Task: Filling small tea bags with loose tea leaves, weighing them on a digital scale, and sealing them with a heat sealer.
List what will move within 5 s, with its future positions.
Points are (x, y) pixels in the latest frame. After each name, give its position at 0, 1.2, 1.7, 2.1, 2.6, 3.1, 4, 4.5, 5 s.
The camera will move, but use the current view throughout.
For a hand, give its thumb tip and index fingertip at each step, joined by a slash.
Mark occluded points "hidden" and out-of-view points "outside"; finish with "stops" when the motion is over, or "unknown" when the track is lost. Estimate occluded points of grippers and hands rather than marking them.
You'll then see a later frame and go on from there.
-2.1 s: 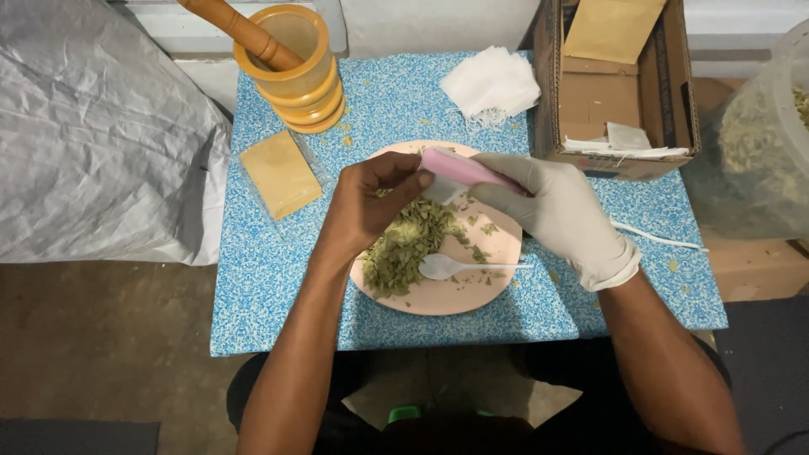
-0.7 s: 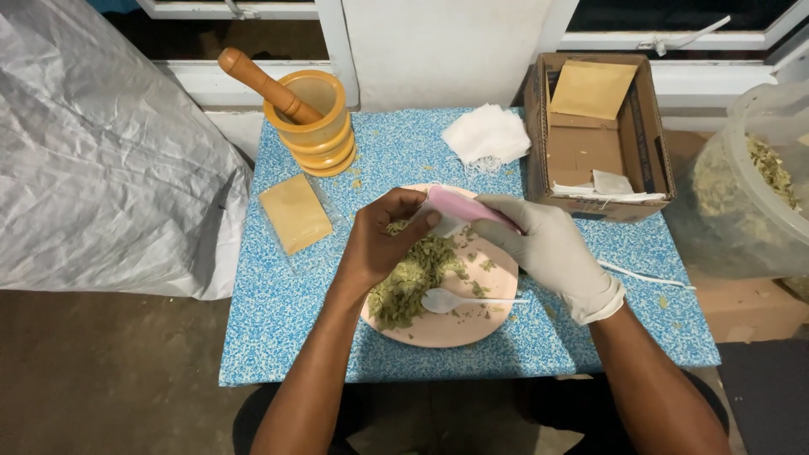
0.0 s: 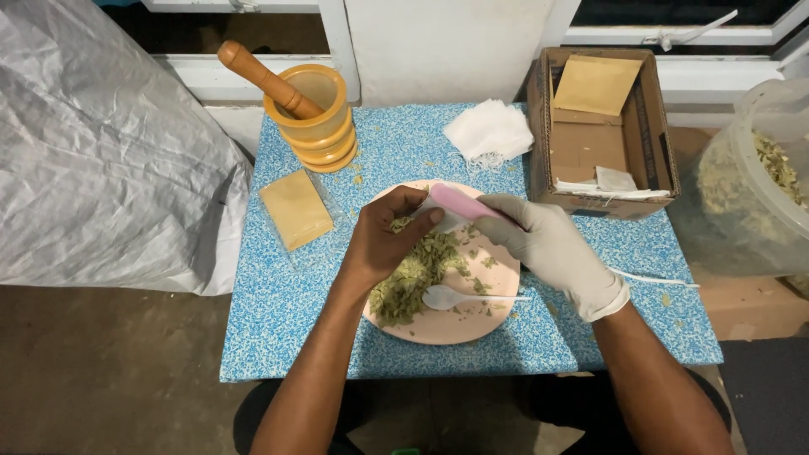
pink heat sealer: (475, 209) (478, 215) (480, 212) (480, 214) (479, 213) (469, 232) (473, 217) stops
small white tea bag: (445, 219) (442, 221) (447, 221) (445, 224) (443, 223) (433, 240) (434, 223) (442, 225) (443, 227)
left hand: (440, 210)/(439, 207) (436, 210)/(435, 210) (444, 215)/(435, 213) (438, 214)/(432, 210) (419, 203)/(429, 200) (408, 193)/(424, 190) (400, 190)/(423, 182) (442, 218)/(439, 212) (439, 217)/(437, 211)
right hand: (477, 221)/(474, 202) (471, 235)/(476, 196) (475, 229)/(479, 195) (475, 232)/(479, 201) (478, 229)/(482, 204) (462, 247)/(466, 224) (471, 233)/(469, 211) stops

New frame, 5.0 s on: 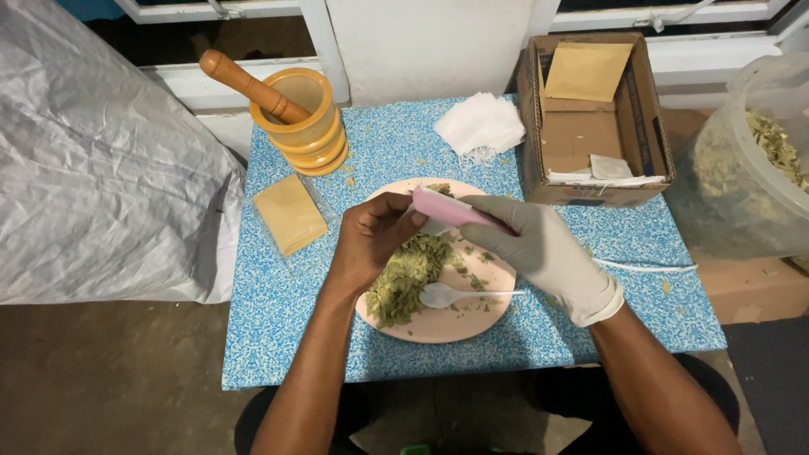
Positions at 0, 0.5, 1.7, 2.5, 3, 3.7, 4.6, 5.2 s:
pink heat sealer: (465, 212) (468, 213) (460, 213) (459, 213) (462, 213) (459, 214) (589, 228) (609, 247)
small white tea bag: (434, 225) (436, 228) (435, 226) (432, 225) (434, 225) (434, 225) (437, 207) (439, 206)
right hand: (459, 233)/(460, 205) (460, 236)/(458, 206) (460, 228)/(464, 195) (455, 231)/(460, 199) (452, 231)/(459, 204) (456, 230)/(458, 204) (585, 243)/(588, 203) (601, 263)/(618, 238)

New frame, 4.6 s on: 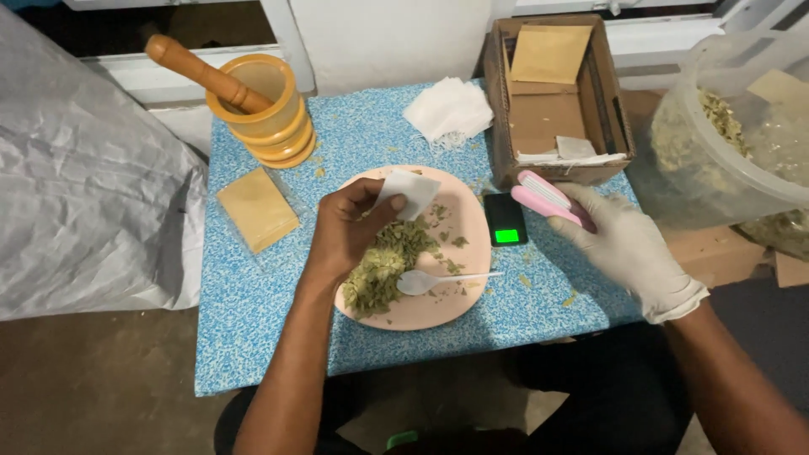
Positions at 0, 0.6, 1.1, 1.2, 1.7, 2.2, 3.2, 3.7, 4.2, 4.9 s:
pink heat sealer: (556, 205) (577, 224) stops
small white tea bag: (408, 195) (412, 192) (420, 202) (426, 209) (406, 201) (418, 200) (530, 133) hidden hidden (565, 147)
left hand: (401, 203)/(404, 195) (402, 201)/(404, 193) (412, 209)/(415, 202) (417, 214)/(425, 209) (413, 218)/(418, 208) (414, 211)/(421, 204) (367, 181)/(380, 164) (362, 180)/(377, 164) (361, 181)/(377, 168) (367, 194)/(379, 189)
right hand: (554, 223)/(555, 185) (570, 242)/(585, 217) (542, 229)/(561, 207) (520, 232)/(511, 183) (408, 225)/(385, 168) (423, 206)/(403, 161) (543, 125)/(534, 121) (530, 144)/(529, 148) (518, 127)/(540, 149) (446, 129)/(437, 122)

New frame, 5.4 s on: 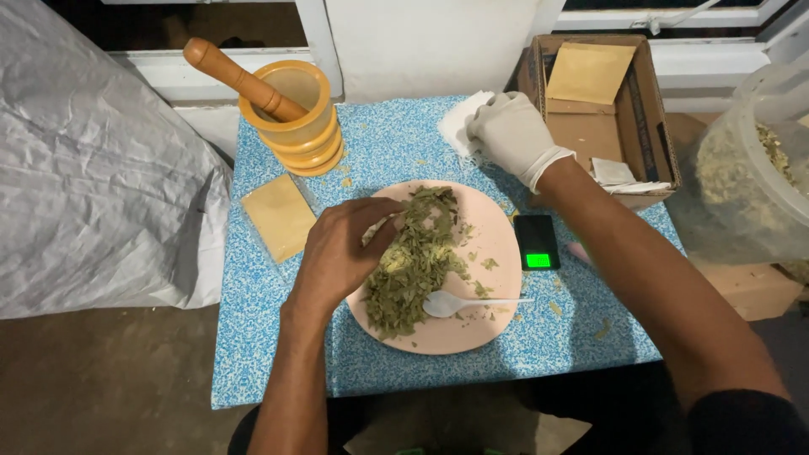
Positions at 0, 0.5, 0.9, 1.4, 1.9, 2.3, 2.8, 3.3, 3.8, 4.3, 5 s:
small white tea bag: hidden (466, 111) (460, 166) (449, 229) (452, 234) (446, 228) (450, 232) (438, 251) (434, 249) (433, 252) (424, 247)
left hand: (399, 217)/(408, 208) (393, 222)/(401, 206) (418, 218)/(414, 175) (458, 255)/(454, 226) (449, 253)/(442, 211) (445, 246)/(446, 236) (447, 234)/(447, 237) (432, 233)/(434, 238) (439, 241)/(438, 233) (430, 243)/(436, 208) (447, 266)/(442, 221)
right hand: (478, 139)/(483, 138) (478, 106)/(483, 106) (460, 162)/(460, 157) (447, 236)/(443, 234) (460, 245)/(452, 235) (453, 242)/(450, 234) (461, 228)/(456, 223) (463, 243)/(447, 226) (456, 252)/(446, 241) (480, 249)/(452, 240) (450, 248)/(443, 240)

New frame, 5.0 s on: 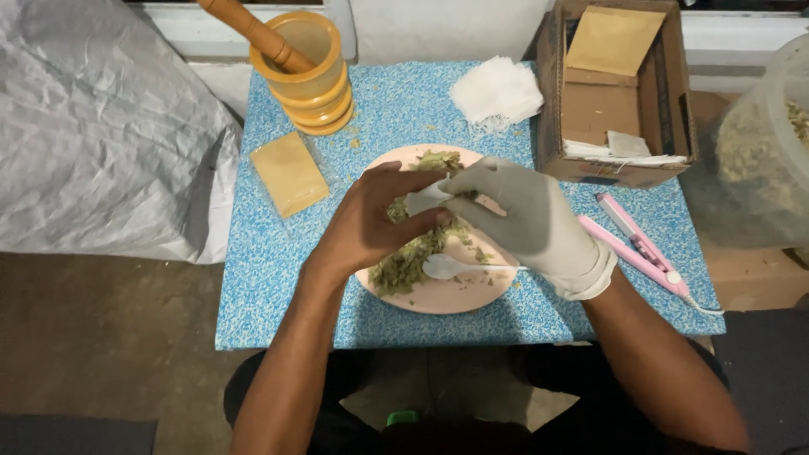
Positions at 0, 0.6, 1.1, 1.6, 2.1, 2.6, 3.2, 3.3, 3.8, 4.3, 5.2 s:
small white tea bag: (427, 198) (410, 224) (364, 198) (358, 194) (354, 190) (359, 196) (364, 204) (366, 204) (375, 213) (376, 212) (426, 239)
white plastic spoon: (464, 267) (464, 267) (458, 269) (461, 267) (393, 292) (452, 279) (514, 267) (517, 274) (483, 246) (483, 249) (506, 207)
left hand: (448, 218)/(447, 174) (425, 236)/(430, 189) (374, 212)/(380, 166) (366, 208)/(372, 162) (365, 203)/(367, 157) (368, 207)/(372, 162) (379, 214)/(381, 172) (381, 215)/(382, 174) (390, 222)/(392, 183) (388, 224)/(389, 182) (435, 260)/(438, 211)
right hand: (453, 202)/(447, 193) (464, 214)/(429, 212) (478, 275)/(489, 256) (491, 279)/(500, 278) (402, 299)/(408, 293) (469, 286)/(469, 280) (551, 267)/(535, 260) (550, 268)/(537, 267) (500, 245)/(494, 240) (506, 251)/(499, 246) (542, 199)/(527, 190)

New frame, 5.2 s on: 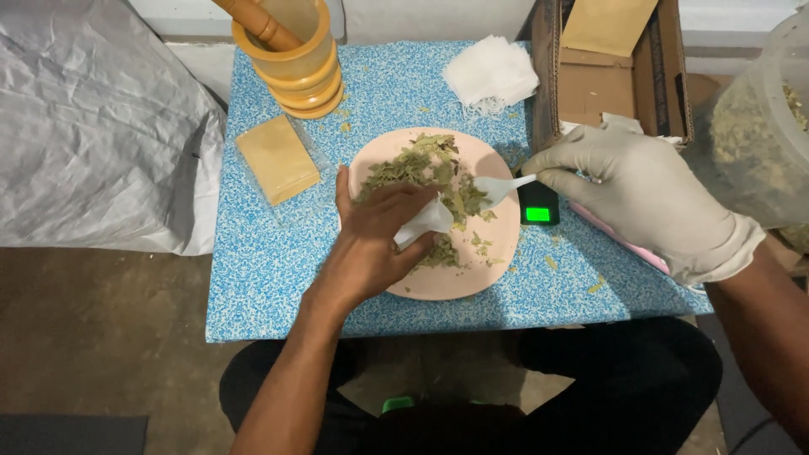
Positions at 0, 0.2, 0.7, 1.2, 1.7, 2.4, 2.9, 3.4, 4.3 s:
small white tea bag: (425, 221) (424, 221) (426, 221) (417, 212) (417, 212) (415, 209) (389, 189) (380, 181) (381, 185)
white plastic spoon: (508, 186) (496, 189) (472, 195) (461, 187) (464, 180) (474, 184) (506, 195) (490, 210) (480, 226)
left hand: (435, 243)/(437, 192) (441, 243)/(441, 189) (441, 234)/(442, 184) (435, 224)/(436, 176) (437, 225)/(433, 174) (437, 226)/(429, 173) (413, 203)/(398, 145) (405, 197)/(386, 140) (407, 198)/(388, 140)
right hand: (544, 177)/(528, 168) (528, 185)/(510, 178) (569, 168)/(544, 195) (531, 164)/(527, 198) (520, 174)/(549, 184) (530, 157)/(537, 185) (545, 173)/(568, 210) (524, 201)/(526, 213) (508, 224)/(494, 213)

